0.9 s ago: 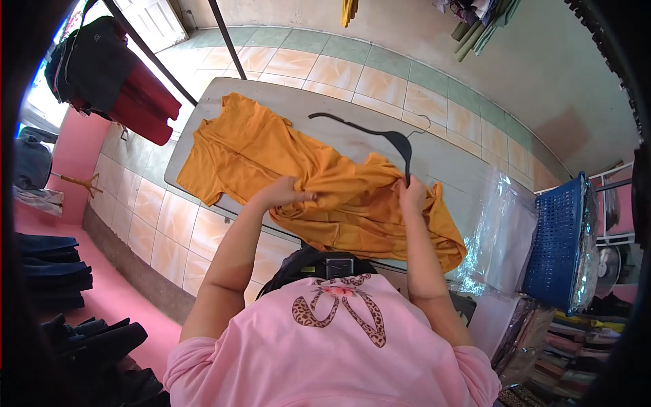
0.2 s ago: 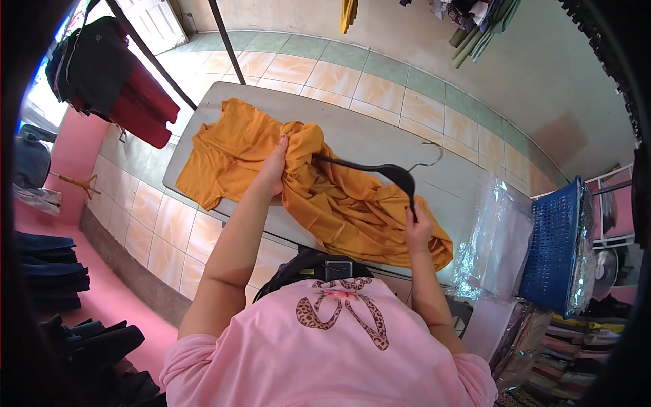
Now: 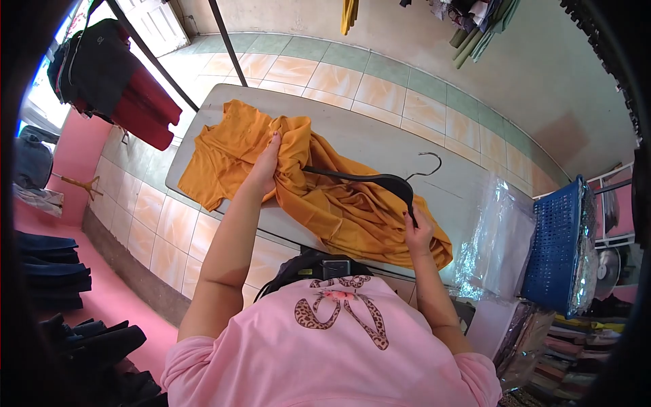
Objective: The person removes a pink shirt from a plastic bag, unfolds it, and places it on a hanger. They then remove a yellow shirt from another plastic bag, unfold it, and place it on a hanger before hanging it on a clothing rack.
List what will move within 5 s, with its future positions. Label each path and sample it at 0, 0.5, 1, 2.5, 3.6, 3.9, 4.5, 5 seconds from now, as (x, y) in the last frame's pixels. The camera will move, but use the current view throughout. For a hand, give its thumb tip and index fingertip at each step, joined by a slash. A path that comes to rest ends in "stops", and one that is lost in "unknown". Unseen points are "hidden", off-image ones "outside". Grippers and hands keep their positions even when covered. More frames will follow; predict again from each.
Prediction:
mustard yellow long shirt: (315, 193) (303, 193) (311, 194) (312, 204) (300, 195) (299, 194) (300, 197) (305, 198)
black plastic hanger: (395, 183) (345, 198) hidden hidden hidden hidden hidden hidden
left hand: (276, 131)/(296, 137) (290, 155)/(282, 142) (312, 179)/(312, 174) (286, 203)/(284, 184) (268, 181)/(269, 180) (266, 154)/(274, 148) (268, 150)/(279, 148) (274, 147)/(287, 147)
right hand: (407, 212)/(409, 202) (377, 214)/(373, 203) (364, 200)/(364, 190) (402, 178)/(402, 172) (301, 148)/(300, 145) (301, 148)/(300, 146) stops

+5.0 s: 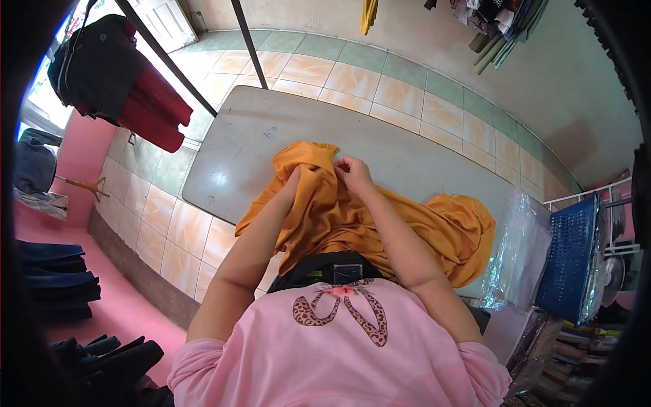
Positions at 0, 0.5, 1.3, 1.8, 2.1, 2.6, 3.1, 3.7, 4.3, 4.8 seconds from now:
mustard yellow long shirt: (344, 218) (344, 212) (355, 220) (374, 248) (395, 258) (413, 324) (419, 340) (371, 338) (139, 254) (73, 204)
black plastic hanger: hidden hidden (322, 157) (395, 202) (446, 240) (499, 304) (494, 310) (378, 275) hidden hidden
left hand: (310, 162)/(323, 161) (300, 172)/(306, 162) (306, 142)/(316, 134) (341, 190)/(344, 173) (340, 232)/(337, 219) (288, 258)/(295, 244) (345, 283)/(346, 282) (283, 283)/(269, 273) (204, 276)/(198, 260) (177, 284)/(176, 275)
right hand: (335, 166)/(336, 165) (371, 154)/(374, 155) (447, 281)/(449, 280) (387, 218)/(381, 210) (444, 242)/(433, 233) (510, 301)/(494, 290) (486, 319)/(482, 308) (454, 313)/(444, 284) (96, 307)/(92, 278) (36, 140)/(40, 137)

